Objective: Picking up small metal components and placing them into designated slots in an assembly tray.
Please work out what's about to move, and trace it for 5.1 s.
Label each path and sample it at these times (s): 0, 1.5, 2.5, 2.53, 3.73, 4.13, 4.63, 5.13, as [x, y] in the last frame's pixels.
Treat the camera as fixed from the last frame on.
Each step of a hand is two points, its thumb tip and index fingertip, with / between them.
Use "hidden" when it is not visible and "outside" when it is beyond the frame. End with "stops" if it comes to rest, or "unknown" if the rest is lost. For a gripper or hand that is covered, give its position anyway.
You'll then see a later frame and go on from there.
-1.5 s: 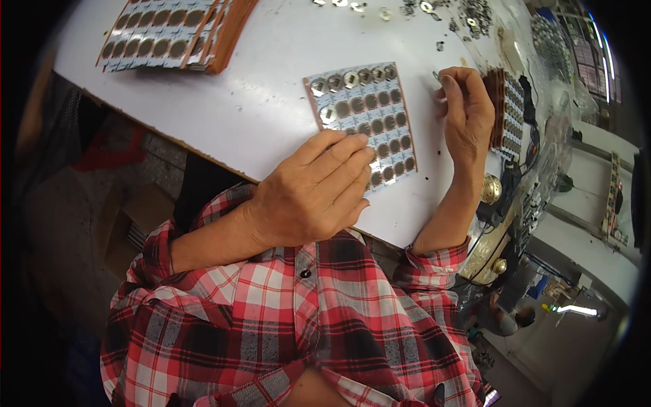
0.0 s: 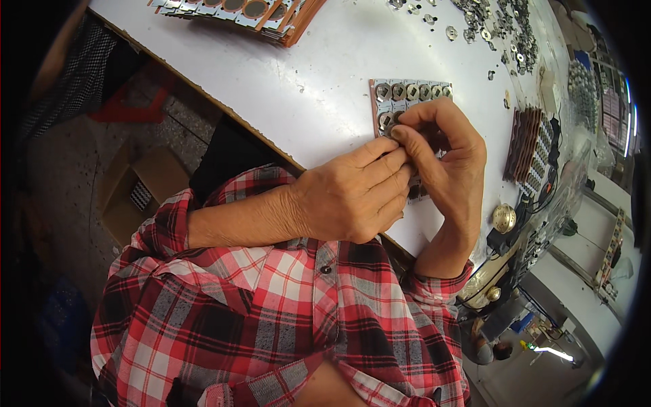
small round metal component: hidden hidden [506, 106] [506, 106] [463, 112] [416, 116] stops
right hand: [400, 130]/[408, 123] [414, 119]/[416, 107] [491, 99]/[501, 82] [499, 100]/[511, 83] [471, 107]/[470, 99] [425, 112]/[421, 102] [425, 117]/[421, 106] [419, 113]/[418, 104]

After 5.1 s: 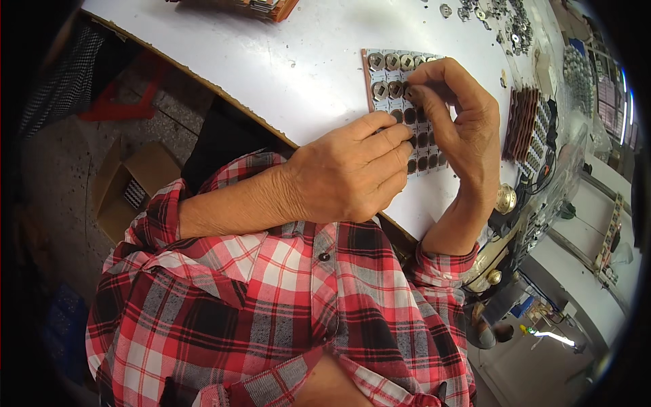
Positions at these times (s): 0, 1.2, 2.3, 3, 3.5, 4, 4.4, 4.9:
small round metal component: [409, 92] [406, 90] [396, 75] stops
small round metal component: hidden hidden [492, 82] [473, 66] [464, 70] [453, 75] [412, 81] [407, 80]
left hand: [384, 182]/[395, 165] [384, 182]/[394, 164] [389, 171]/[399, 153] [375, 134]/[384, 134] [366, 130]/[374, 131] [364, 136]/[395, 103] [367, 153]/[390, 97] [370, 181]/[384, 101]
right hand: [417, 90]/[415, 81] [412, 98]/[412, 79] [495, 85]/[497, 76] [476, 58]/[474, 55] [469, 59]/[470, 57] [456, 73]/[455, 63] [418, 82]/[415, 70] [415, 84]/[416, 76]

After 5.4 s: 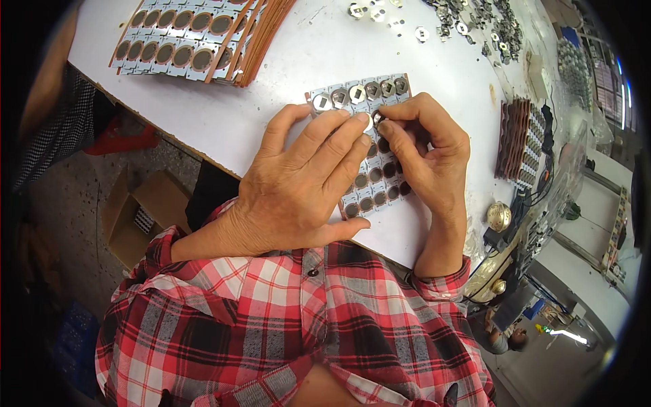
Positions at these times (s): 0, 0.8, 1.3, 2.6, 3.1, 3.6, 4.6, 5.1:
small round metal component: hidden hidden [420, 96] [394, 112] stops
right hand: [385, 126]/[386, 116] [440, 57]/[440, 38] [426, 106]/[421, 98] [404, 113]/[404, 104] [405, 112]/[404, 103] [399, 24]/outside [419, 41]/[414, 33] [426, 69]/[428, 56]

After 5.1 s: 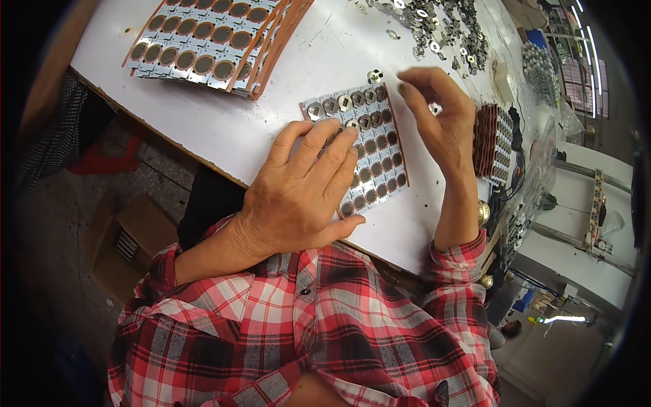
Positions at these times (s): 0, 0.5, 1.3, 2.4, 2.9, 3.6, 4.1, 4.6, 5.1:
small round metal component: hidden [418, 95] [405, 98] [396, 124] [396, 124] [397, 125] [397, 116] stops
small round metal component: hidden [413, 97] [413, 97] [413, 97] [413, 97] [413, 97] [409, 96] [386, 119] [353, 151]
left hand: [354, 216]/[347, 154] [349, 226]/[346, 168] [357, 220]/[346, 160] [351, 220]/[356, 155] [349, 224]/[360, 154] [349, 221]/[368, 154] [351, 212]/[364, 143] [360, 216]/[364, 145] [328, 184]/[344, 112]
right hand: [404, 86]/[405, 74] [447, 98]/[445, 82] [417, 108]/[406, 92] [400, 120]/[397, 106] [397, 123]/[396, 113] [394, 126]/[390, 116] [417, 99]/[415, 91] [408, 115]/[410, 109] [367, 151]/[358, 144]

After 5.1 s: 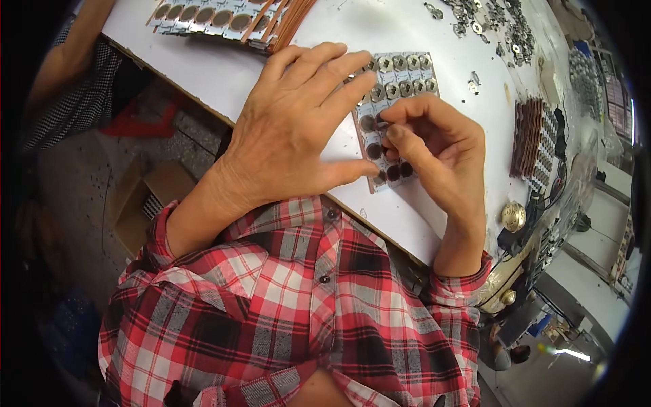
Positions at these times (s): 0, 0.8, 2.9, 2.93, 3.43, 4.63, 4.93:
small round metal component: hidden hidden [400, 125] [398, 124] [385, 123] [378, 138] [375, 127]
left hand: [354, 159]/[374, 80] [373, 156]/[392, 87] [381, 128]/[384, 126] [381, 128]/[383, 125] [369, 126]/[376, 122] [365, 149]/[371, 146] [353, 132]/[356, 127]
right hand: [399, 126]/[389, 117] [396, 131]/[394, 124] [414, 119]/[401, 129] [412, 117]/[399, 127] [391, 135]/[390, 130] [400, 120]/[384, 126] [394, 130]/[388, 113]

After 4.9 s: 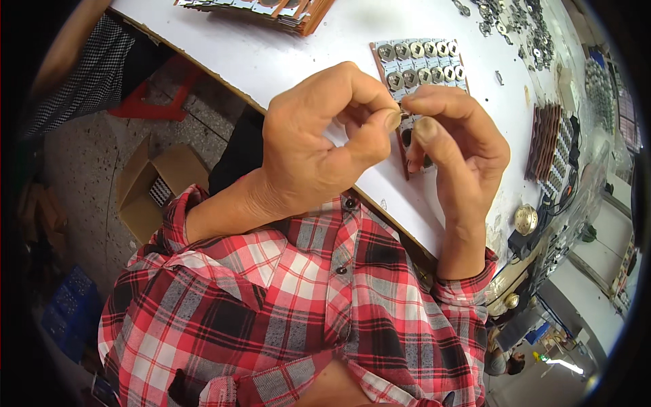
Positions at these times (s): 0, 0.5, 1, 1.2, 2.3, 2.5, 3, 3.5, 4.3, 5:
small round metal component: [403, 113] [404, 113] [396, 122] [394, 122] [508, 94] [523, 96] [479, 112] [458, 112] [441, 108] [445, 105]
left hand: [380, 117]/[383, 112] [381, 116]/[384, 111] [379, 124]/[381, 119] [376, 125]/[379, 120] [376, 125]/[384, 116] [378, 120]/[385, 113] [464, 113]/[475, 110] [434, 104]/[458, 102] [417, 107]/[432, 98] [431, 114]/[434, 109]
right hand: [422, 118]/[416, 100] [410, 118]/[408, 114] [410, 122]/[409, 116] [407, 124]/[403, 116] [519, 104]/[514, 102] [535, 107]/[527, 103] [488, 116]/[479, 120] [469, 109]/[458, 116] [458, 97]/[443, 93] [456, 101]/[450, 82]

